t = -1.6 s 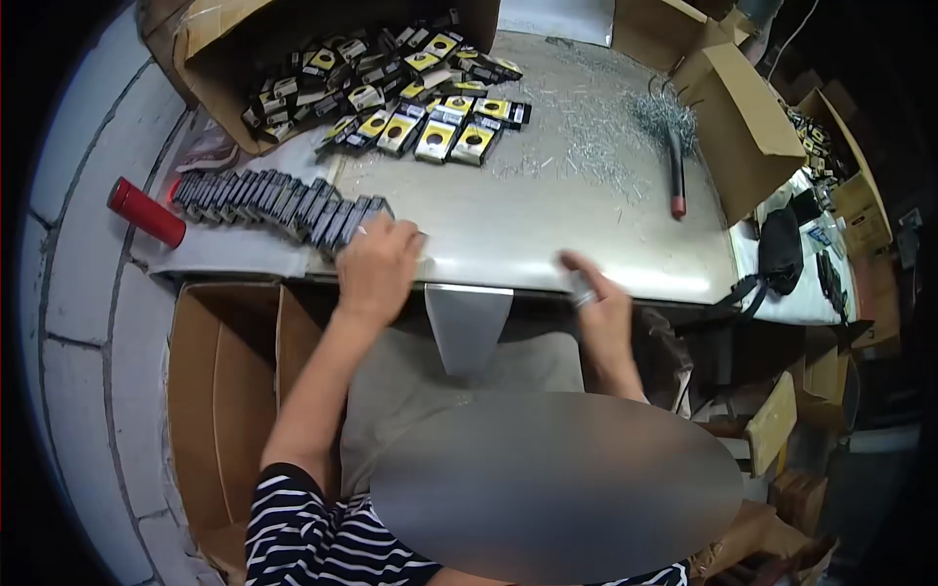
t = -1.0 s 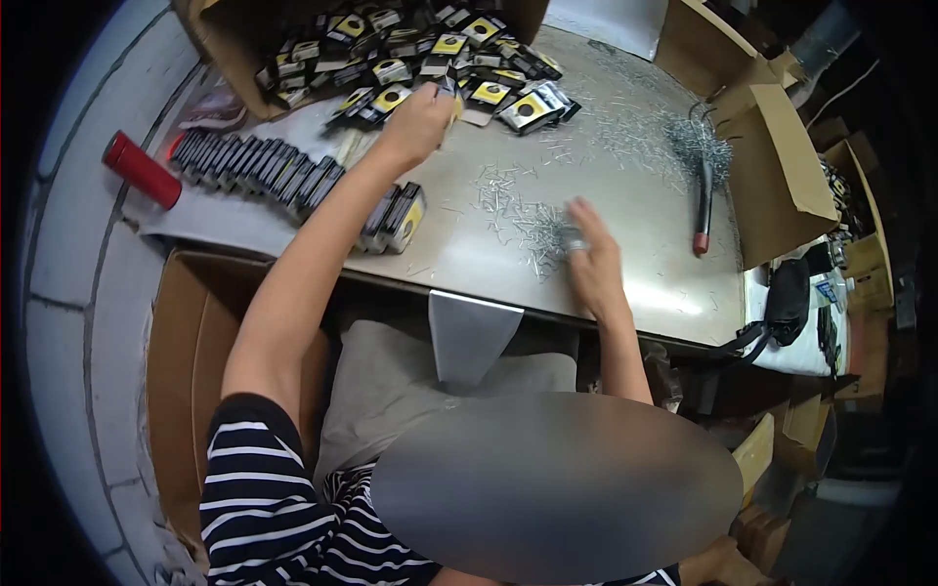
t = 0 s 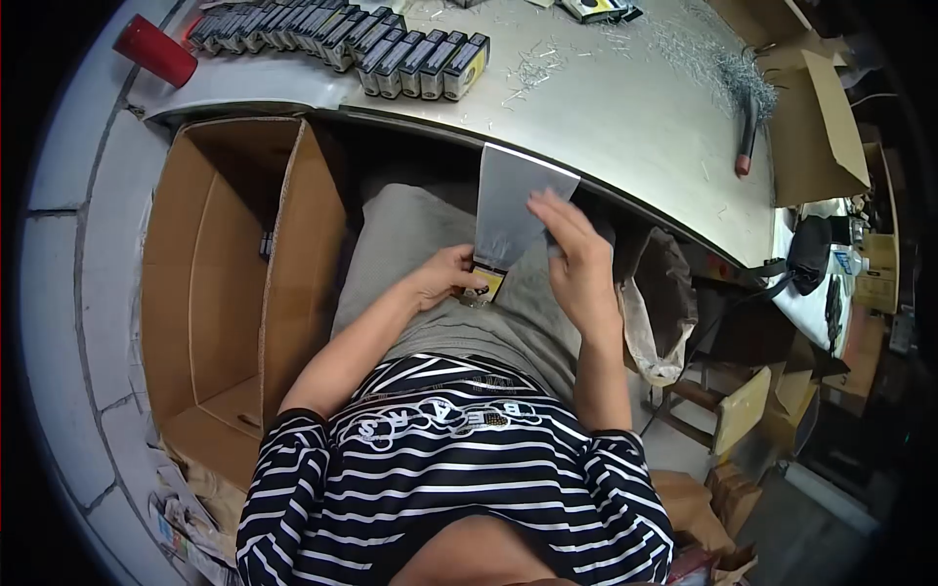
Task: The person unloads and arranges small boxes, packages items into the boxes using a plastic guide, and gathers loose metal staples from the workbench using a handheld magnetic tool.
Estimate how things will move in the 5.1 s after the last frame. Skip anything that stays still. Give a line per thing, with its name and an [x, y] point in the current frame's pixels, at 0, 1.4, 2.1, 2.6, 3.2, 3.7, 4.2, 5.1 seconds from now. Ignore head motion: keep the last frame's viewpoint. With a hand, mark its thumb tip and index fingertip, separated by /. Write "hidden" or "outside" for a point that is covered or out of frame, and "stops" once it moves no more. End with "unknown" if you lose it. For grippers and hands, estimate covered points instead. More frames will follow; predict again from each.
small black and yellow box: [484, 283] [484, 289] [509, 270] [477, 82] stops
small black and yellow box: hidden hidden outside outside [428, 240] [480, 284] [479, 280] [496, 288]
left hand: [486, 283]/[496, 260] [487, 286]/[471, 227] [515, 242]/[522, 214] outside [432, 237]/[433, 222] [493, 267]/[495, 260] [474, 284]/[474, 251] [502, 309]/[496, 262]
right hand: [565, 250]/[537, 204] [505, 267]/[493, 251] [541, 246]/[531, 221] [593, 54]/[581, 26] [631, 113]/[632, 77] [549, 216]/[529, 159] [554, 278]/[541, 253] [536, 254]/[486, 221]

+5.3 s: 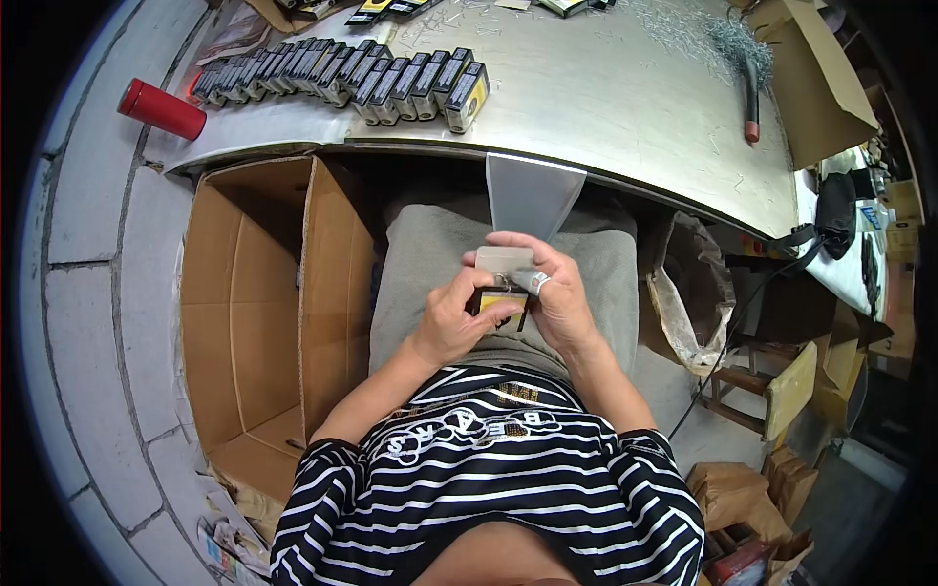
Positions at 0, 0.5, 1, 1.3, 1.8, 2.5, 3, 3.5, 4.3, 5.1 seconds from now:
small black and yellow box: [503, 299] [503, 304] [512, 313] [507, 319] [509, 320] [491, 86] stops
small black and yellow box: hidden hidden hidden hidden hidden outside [427, 134] [449, 286] [512, 284] [493, 284]
left hand: [509, 310]/[495, 277] [510, 306]/[478, 230] [524, 316]/[506, 244] [514, 315]/[506, 247] [518, 317]/[516, 258] outside outside [460, 295]/[461, 264] [512, 283]/[518, 260] [496, 291]/[472, 208]
right hand: [519, 270]/[492, 236] [520, 274]/[514, 259] [534, 281]/[528, 268] [535, 305]/[522, 283] [535, 300]/[524, 284] [697, 66]/[696, 42] [611, 71]/[631, 48] [627, 144]/[635, 92] [566, 270]/[543, 233] [518, 282]/[512, 271]

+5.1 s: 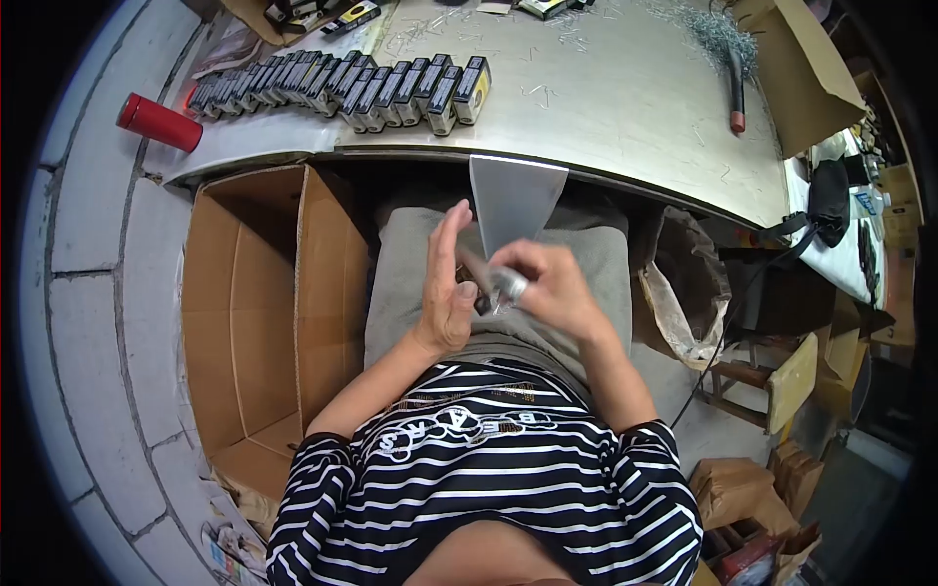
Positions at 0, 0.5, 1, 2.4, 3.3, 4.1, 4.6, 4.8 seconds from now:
small black and yellow box: [481, 283] [516, 276] [494, 288] [466, 248] [491, 95] stops
small black and yellow box: hidden hidden hidden outside outside [496, 283] stops
left hand: [476, 286]/[452, 208] [516, 285]/[513, 249] [502, 297]/[493, 260] [462, 223]/[458, 209] outside [509, 275]/[505, 269] [509, 273]/[510, 264] [504, 282]/[506, 268]
right hand: [502, 278]/[495, 268] [562, 232]/[550, 226] [520, 272]/[499, 250] [510, 295]/[509, 292] [587, 4]/outside [539, 137]/[546, 93] [528, 199]/[509, 147] [547, 258]/[518, 219]

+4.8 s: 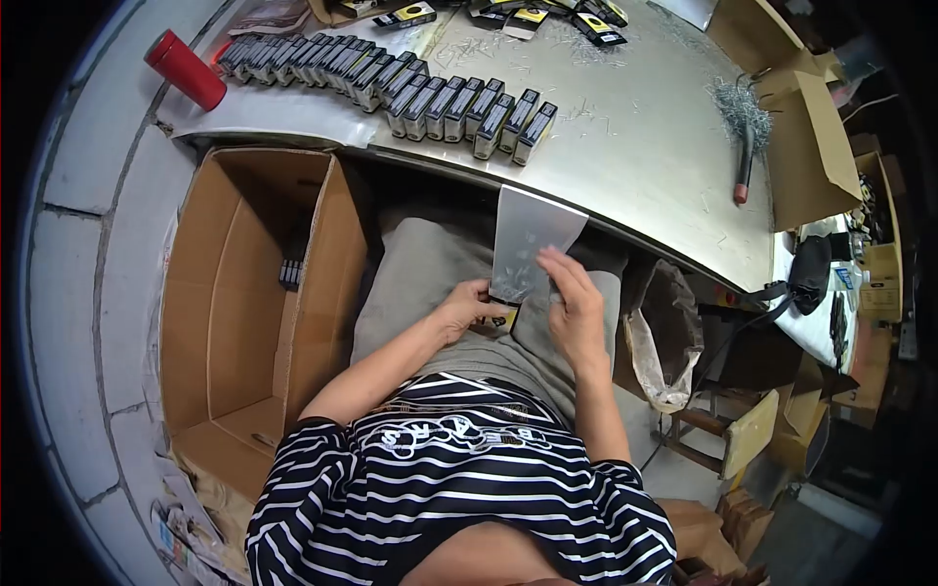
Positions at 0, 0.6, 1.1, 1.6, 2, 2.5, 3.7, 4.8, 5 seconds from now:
small black and yellow box: [498, 314] [494, 318] [517, 320] [519, 320] [534, 323] [546, 144] stops
small black and yellow box: [596, 28] [596, 28] [596, 28] [596, 28] [596, 28] [596, 28] [476, 311] [497, 315] [506, 312]
left hand: [507, 309]/[509, 296] [487, 322]/[496, 300] [522, 338]/[520, 298] [535, 322]/[520, 249] [557, 298]/[565, 274] [583, 56]/[583, 43] [493, 303]/[494, 295] [495, 325]/[499, 298] [508, 337]/[504, 286]
right hand: [560, 295]/[543, 256] [546, 307]/[544, 289] [563, 294]/[525, 255] [546, 300]/[542, 287] [571, 303]/[562, 289] [624, 103]/[613, 81] [576, 176]/[578, 143] [556, 310]/[546, 291] [553, 293]/[532, 252]

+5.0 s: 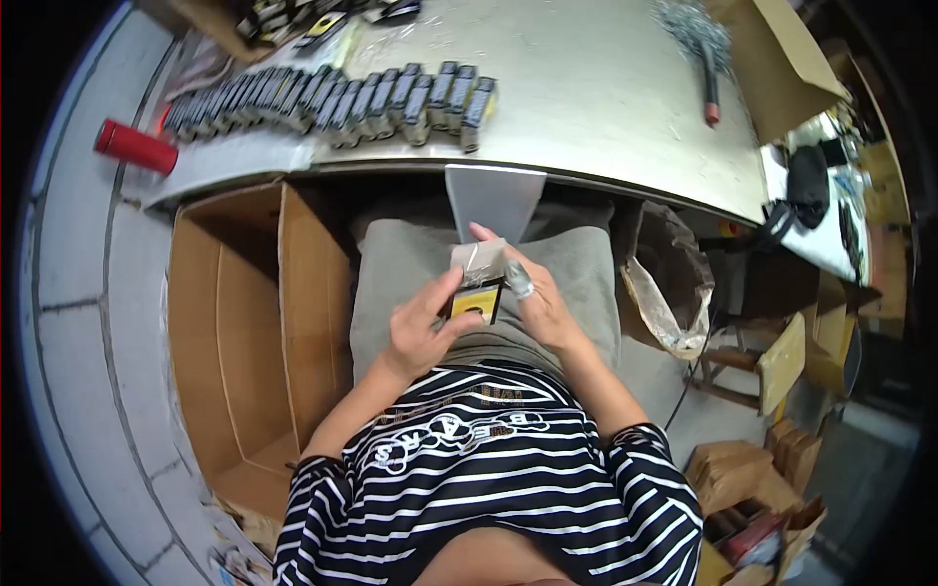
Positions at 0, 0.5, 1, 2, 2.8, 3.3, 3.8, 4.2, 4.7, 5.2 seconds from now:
small black and yellow box: [475, 294] [479, 298] [460, 325] [565, 227] [494, 114] stops
small black and yellow box: hidden hidden hidden outside outside outside [421, 284] [467, 295] [467, 290] [474, 310]
left hand: [480, 320]/[458, 269] [489, 309]/[474, 279] [466, 318]/[436, 269] [578, 191]/[581, 170] outside outside [446, 282]/[438, 266] [485, 272]/[483, 271] [482, 293]/[486, 269] [484, 308]/[490, 290]
right hand: [509, 265]/[482, 226] [496, 232]/[478, 213] [474, 299]/[461, 284] [594, 182]/[582, 179] outside [446, 59]/[432, 27] [571, 89]/[569, 52] [518, 183]/[517, 134] [520, 269]/[493, 234] [517, 287]/[505, 270]

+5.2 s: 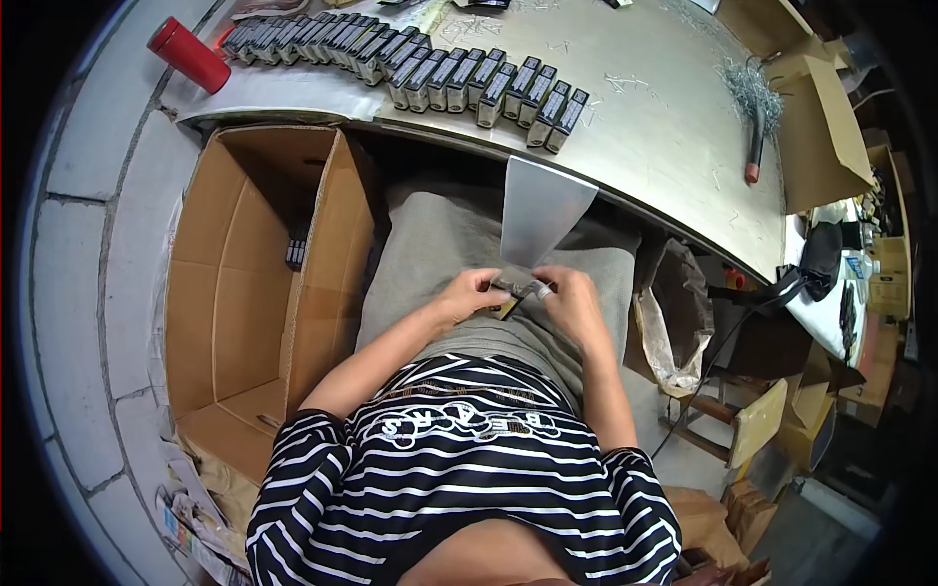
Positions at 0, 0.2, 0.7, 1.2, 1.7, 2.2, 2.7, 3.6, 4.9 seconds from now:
small black and yellow box: [485, 78] [485, 78] [485, 78] [485, 78] [485, 78] [485, 78] [485, 78] [485, 78] [500, 66]
small black and yellow box: [495, 94] [495, 94] [495, 94] [495, 94] [495, 94] [495, 94] [495, 94] [495, 94] [512, 78]
small black and yellow box: [548, 113] [548, 113] [548, 113] [548, 113] [548, 113] [548, 113] [548, 113] [567, 115] [578, 108]
small black and yellow box: [566, 120] [566, 120] [566, 120] [566, 120] [566, 120] [566, 120] [630, 97] [588, 119] [595, 110]
small black and yellow box: [507, 299] [519, 285] [531, 257] [523, 270] [518, 285] [477, 272] [488, 253] [553, 98] [559, 90]
row of small black boxes: [435, 79] [435, 79] [435, 79] [435, 79] [435, 79] [435, 79] [435, 79] [435, 79] [441, 57]
left hand: [508, 300]/[516, 285] [522, 277]/[516, 231] [510, 263]/[506, 221] [508, 275]/[496, 214] [512, 281]/[504, 221] [475, 255]/[475, 237] [486, 237]/[489, 219] [422, 116]/[388, 110] [378, 37]/[351, 33]
right hand: [546, 287]/[538, 269] [523, 289]/[512, 275] [583, 225]/[542, 236] [535, 250]/[523, 242] [534, 267]/[524, 256] [575, 144]/[582, 65] [605, 117]/[659, 54] [579, 151]/[618, 87] [596, 113]/[608, 109]

